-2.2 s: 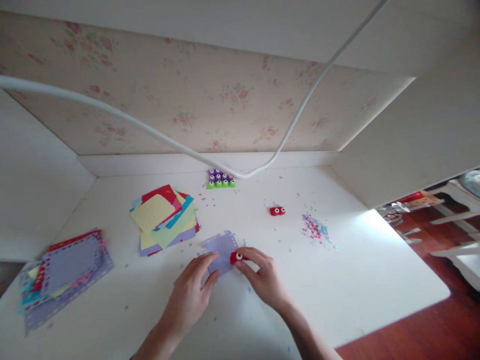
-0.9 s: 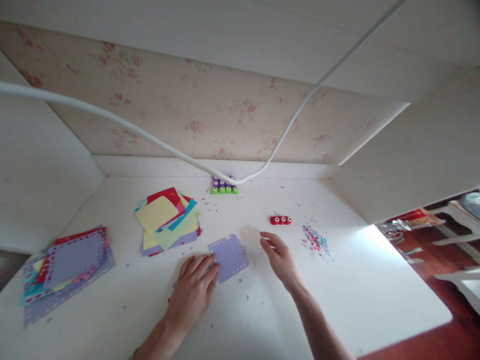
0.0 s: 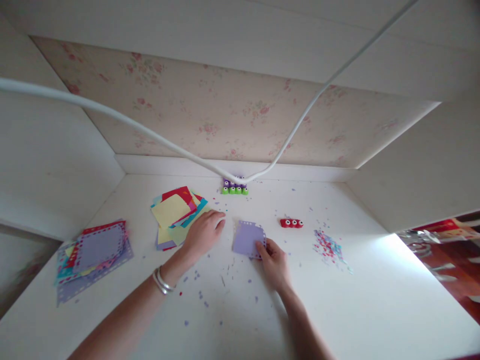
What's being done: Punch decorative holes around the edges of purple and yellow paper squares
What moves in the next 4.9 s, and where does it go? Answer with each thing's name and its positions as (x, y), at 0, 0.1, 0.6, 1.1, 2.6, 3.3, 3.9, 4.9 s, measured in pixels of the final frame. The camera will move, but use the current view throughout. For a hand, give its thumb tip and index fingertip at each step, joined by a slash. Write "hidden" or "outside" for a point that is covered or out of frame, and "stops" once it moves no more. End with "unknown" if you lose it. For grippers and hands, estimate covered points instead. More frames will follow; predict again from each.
green craft punch: (225, 191) (225, 191) (226, 198) (227, 245) (230, 250) (232, 248) stops
left hand: (222, 220)/(225, 216) (224, 207)/(227, 201) (219, 201)/(227, 198) (227, 249)/(228, 239) (228, 256)/(232, 244) (227, 255)/(231, 246) (226, 255)/(231, 245) (232, 244)/(230, 250)
right hand: (258, 242)/(255, 240) (259, 243)/(256, 241) (262, 241)/(258, 239) (261, 248)/(257, 248) (254, 250)/(251, 250) (248, 256)/(246, 244) stops

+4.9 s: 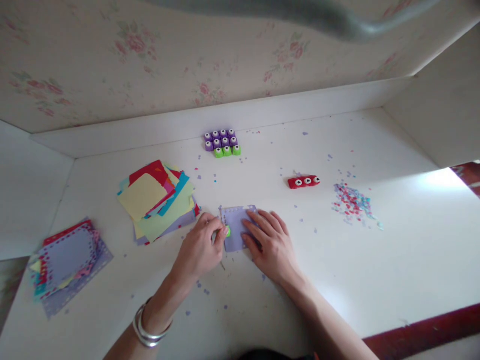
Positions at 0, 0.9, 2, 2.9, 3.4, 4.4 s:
small purple paper square: (239, 228) (237, 236) (224, 262) (224, 262) (233, 267) (254, 252)
green craft punch: (227, 232) (201, 239) (312, 177) (317, 171) stops
left hand: (224, 228)/(223, 235) (197, 239)/(201, 233) (226, 271)/(235, 257) (234, 275)/(246, 265) (236, 280)/(248, 269) (211, 167)/(220, 151)
right hand: (247, 235)/(241, 223) (246, 237)/(242, 224) (314, 180)/(316, 175) (299, 215)/(296, 204) (256, 240)/(257, 238) (270, 234)/(266, 231)

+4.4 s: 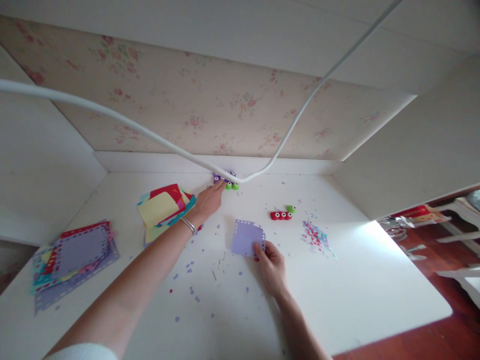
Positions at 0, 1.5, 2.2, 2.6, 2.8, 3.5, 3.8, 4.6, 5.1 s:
small purple paper square: (247, 239) (232, 233) (229, 234) (228, 234) (229, 233) (230, 231) (229, 232) (229, 233) (229, 236)
green craft punch: (222, 186) (214, 240) stops
left hand: (218, 194)/(226, 184) (211, 246)/(213, 235) (213, 247)/(216, 237) (215, 247)/(218, 237) (214, 247)/(215, 235) (216, 243)/(217, 235) (216, 244)/(217, 236) (217, 236)/(218, 239) (216, 236)/(216, 243)
right hand: (256, 245)/(253, 246) (242, 237)/(240, 239) (238, 239)/(236, 243) stops

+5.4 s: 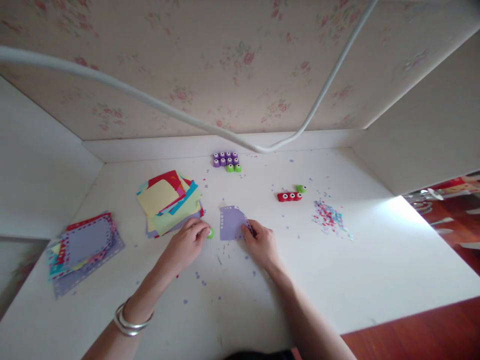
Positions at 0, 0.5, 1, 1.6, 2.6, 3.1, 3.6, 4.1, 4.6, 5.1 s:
small purple paper square: (233, 223) (235, 232) (235, 232) (235, 232) (239, 242) (245, 221) (234, 218) (235, 218) (234, 216) (234, 213)
green craft punch: (210, 233) (208, 234) (225, 241) (292, 187) stops
green craft punch: (230, 168) (230, 168) (230, 168) (230, 168) (231, 168) (225, 191) (221, 223) stops
left hand: (207, 229)/(211, 231) (209, 240)/(212, 231) (222, 248)/(223, 230) (208, 248)/(213, 244) (222, 173)/(234, 167) (222, 193)/(225, 190) (214, 229)/(216, 219) (216, 229)/(219, 220) stops
right hand: (245, 227)/(241, 228) (253, 234)/(253, 217) (232, 241)/(224, 233) (294, 184)/(294, 184) (251, 245)/(254, 225) (255, 221)/(256, 229) (245, 217)/(247, 224) (244, 217)/(245, 222) (245, 214)/(243, 217) (244, 212)/(243, 214)

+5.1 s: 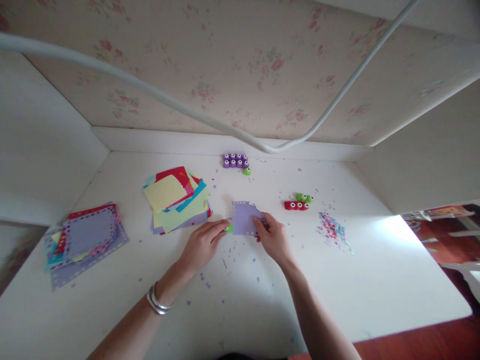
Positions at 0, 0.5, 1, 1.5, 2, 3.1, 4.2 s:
right hand: (255, 218)/(252, 219) (254, 220)/(251, 222) (253, 221)/(250, 223) (253, 221)/(250, 225) (254, 220)/(251, 222) (246, 233)/(244, 221) (247, 232)/(244, 219)

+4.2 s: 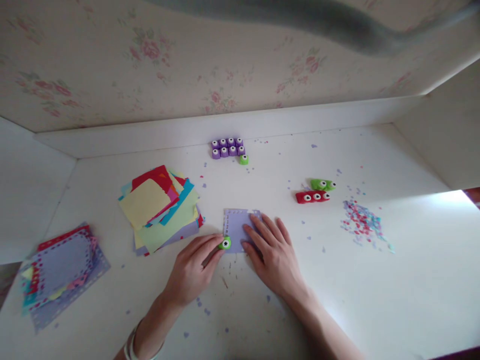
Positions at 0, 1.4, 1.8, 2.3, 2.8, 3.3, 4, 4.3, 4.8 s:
small purple paper square: (241, 230) (242, 230) (241, 233) (242, 239) (243, 240) (243, 240) (243, 240) (243, 240) (248, 243)
green craft punch: (225, 243) (228, 241) (225, 246) (195, 255) (221, 288) (244, 276) (307, 188) stops
left hand: (220, 251)/(225, 238) (224, 237)/(227, 245) (223, 240)/(224, 245) (193, 263)/(197, 248) (217, 292)/(221, 272) (222, 290)/(225, 272) (216, 284)/(225, 278) (221, 255)/(229, 251) (237, 169)/(248, 165)
right hand: (248, 244)/(244, 227) (248, 244)/(243, 228) (247, 246)/(243, 229) (251, 252)/(244, 236) (226, 303)/(212, 280) (256, 277)/(249, 272) (310, 185)/(312, 183) (299, 208)/(295, 205) (258, 248)/(261, 218)

